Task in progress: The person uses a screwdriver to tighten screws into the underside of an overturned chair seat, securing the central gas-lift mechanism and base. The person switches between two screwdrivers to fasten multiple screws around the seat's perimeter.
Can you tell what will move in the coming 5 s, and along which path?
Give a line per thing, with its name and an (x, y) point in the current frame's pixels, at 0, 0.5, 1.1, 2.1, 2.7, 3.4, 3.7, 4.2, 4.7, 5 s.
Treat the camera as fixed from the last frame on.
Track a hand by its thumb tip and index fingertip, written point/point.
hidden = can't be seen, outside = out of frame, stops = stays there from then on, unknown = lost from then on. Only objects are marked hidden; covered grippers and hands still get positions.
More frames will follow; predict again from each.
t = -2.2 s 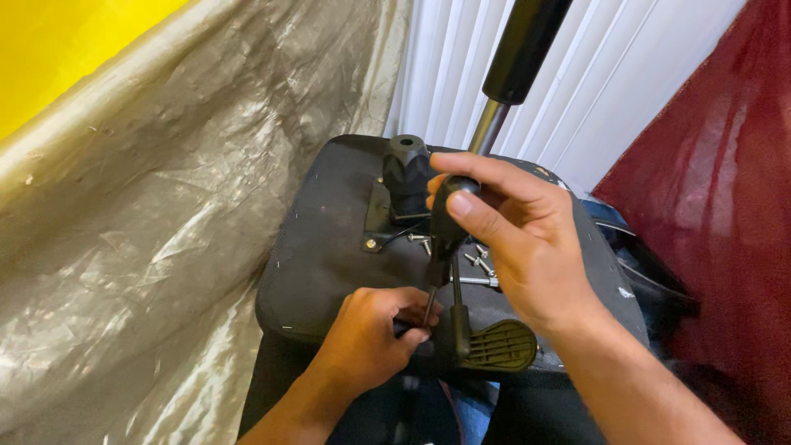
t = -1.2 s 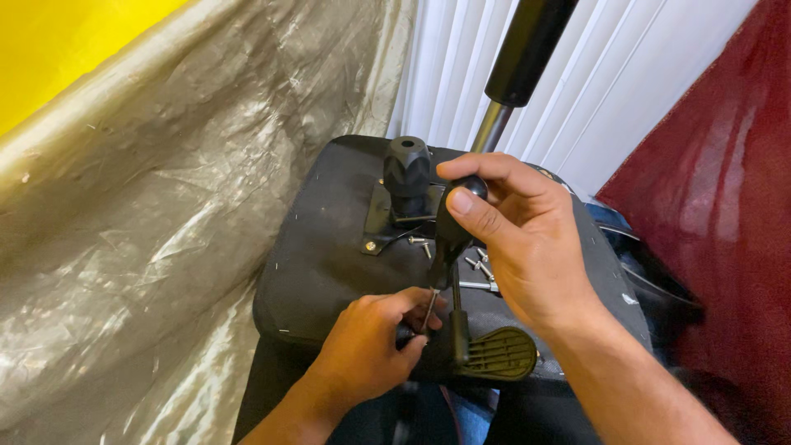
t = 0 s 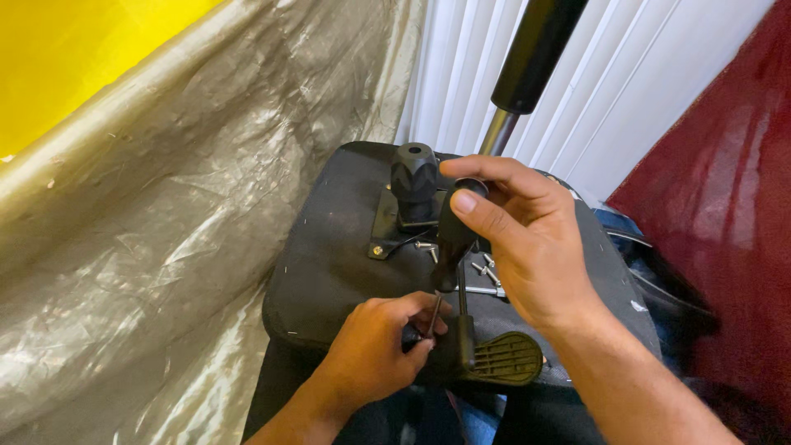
right hand: (461, 199)/(451, 170) (455, 213)/(451, 178) (464, 205)/(452, 174) (461, 211)/(450, 171) (486, 194)/(446, 163) (489, 194)/(452, 161) (470, 208)/(456, 158) (485, 201)/(450, 160) (460, 210)/(448, 165) (487, 192)/(449, 160)

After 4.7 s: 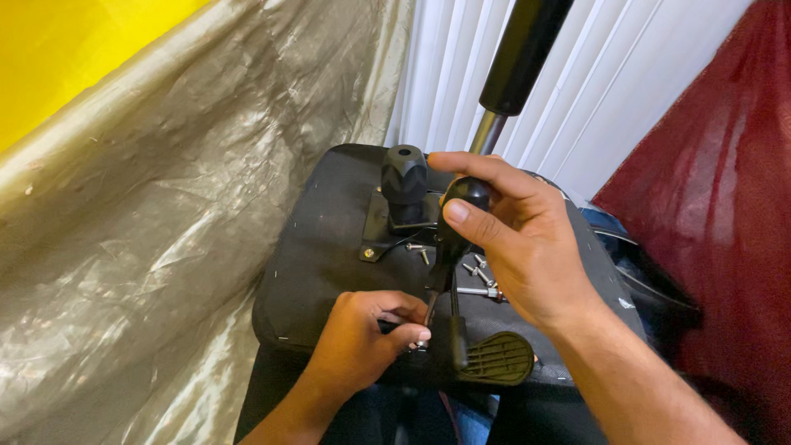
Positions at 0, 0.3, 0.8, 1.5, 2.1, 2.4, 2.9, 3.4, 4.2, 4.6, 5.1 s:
right hand: (450, 209)/(438, 165) (476, 191)/(439, 160) (447, 209)/(438, 156) (451, 206)/(435, 164) (476, 197)/(431, 168) (441, 208)/(433, 167) (464, 195)/(434, 163) (443, 205)/(434, 155) (439, 208)/(441, 156) (483, 186)/(443, 148) (447, 201)/(438, 152)

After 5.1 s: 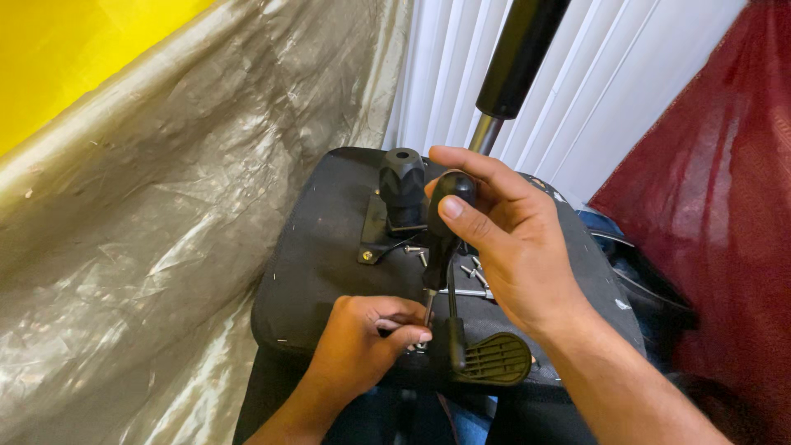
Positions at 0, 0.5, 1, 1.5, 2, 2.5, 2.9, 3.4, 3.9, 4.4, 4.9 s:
black-handled screwdriver: (441, 246) (439, 247) (445, 241) (448, 244) (452, 243) (452, 235) (537, 192) (544, 199) (438, 167) (390, 174) (375, 189)
small silver screw: (419, 346) (421, 345) (420, 344) (422, 344) (422, 342) (418, 340) (417, 310) (432, 265) (420, 261) stops
left hand: (425, 335)/(428, 319) (420, 333)/(433, 320) (419, 334)/(429, 316) (416, 348)/(434, 314) (424, 350)/(437, 314) (426, 345)/(428, 307) (420, 295)/(420, 281) (425, 250)/(420, 244) (362, 246)/(379, 230) (363, 253)/(373, 238) (355, 254)/(369, 243)
right hand: (445, 205)/(436, 156) (478, 190)/(436, 162) (472, 186)/(451, 146) (459, 194)/(449, 161) (463, 191)/(449, 161) (494, 175)/(472, 146) (613, 124)/(590, 98) (607, 126)/(583, 97) (473, 116)/(477, 91) (404, 136)/(410, 102) (378, 158)/(382, 118)

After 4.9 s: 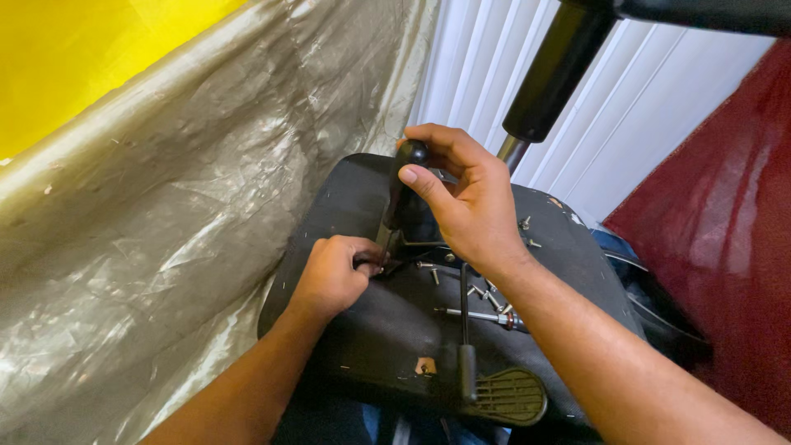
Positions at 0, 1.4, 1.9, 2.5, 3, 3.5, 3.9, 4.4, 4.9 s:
black-handled screwdriver: (398, 204) (387, 217) (394, 201) (400, 202) (392, 206) (397, 207) (392, 207) stops
right hand: (403, 172)/(409, 132) (385, 203)/(368, 164) (407, 179)/(380, 144) (411, 182)/(406, 140) (412, 178)/(397, 131) (387, 177)/(398, 144) (388, 181)/(392, 146) (391, 182)/(379, 155) (382, 168)/(366, 159)

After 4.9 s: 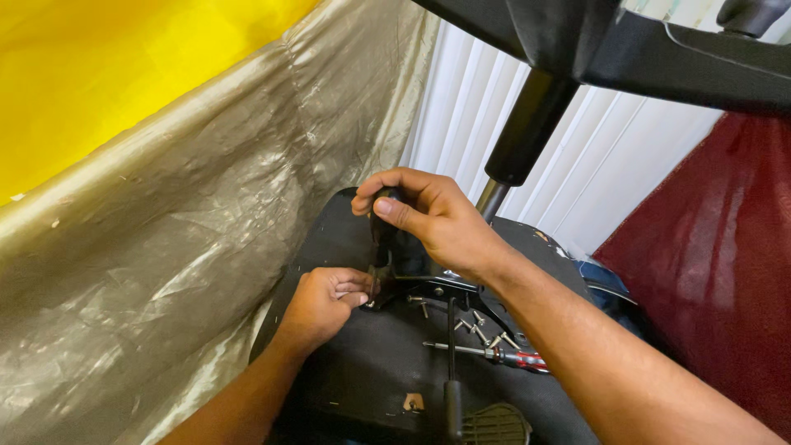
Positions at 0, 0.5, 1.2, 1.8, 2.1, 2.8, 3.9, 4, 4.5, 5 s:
black-handled screwdriver: (381, 240) (384, 242) (365, 250) (373, 237) (362, 246) (362, 242) (357, 238) (361, 237) (354, 249) (332, 252)
right hand: (372, 207)/(357, 197) (383, 226)/(372, 187) (360, 254)/(338, 214) (347, 239)/(355, 180) (358, 223)/(331, 180) (356, 211)/(334, 180) (347, 222)/(344, 180) (350, 213)/(346, 174) (344, 241)/(329, 200) (315, 258)/(311, 214)

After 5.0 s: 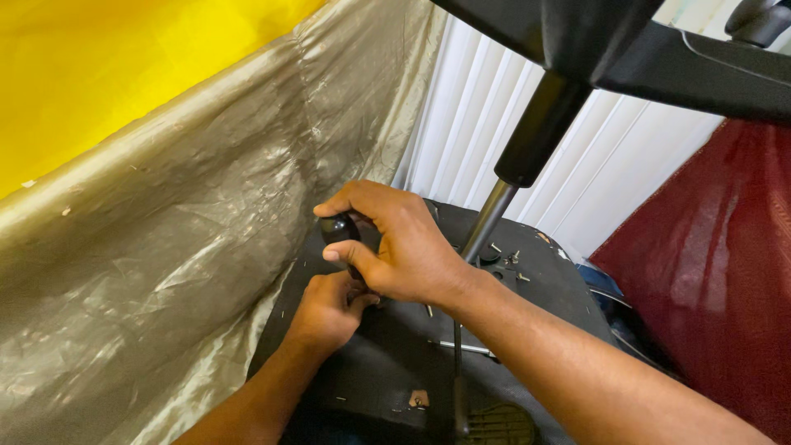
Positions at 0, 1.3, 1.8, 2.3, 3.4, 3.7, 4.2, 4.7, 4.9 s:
black-handled screwdriver: (345, 250) (362, 247) (345, 260) (353, 257) (384, 238) stops
left hand: (370, 298)/(372, 288) (374, 296)/(379, 290) (370, 296)/(365, 284) (374, 294)/(382, 283) (372, 290)/(383, 274) stops
right hand: (328, 255)/(325, 210) (361, 239)/(335, 204) (320, 270)/(314, 229) (345, 244)/(323, 226) (388, 209)/(370, 172) (383, 221)/(367, 190) (388, 213)/(360, 191) (387, 211)/(367, 171) (392, 207)/(372, 178)

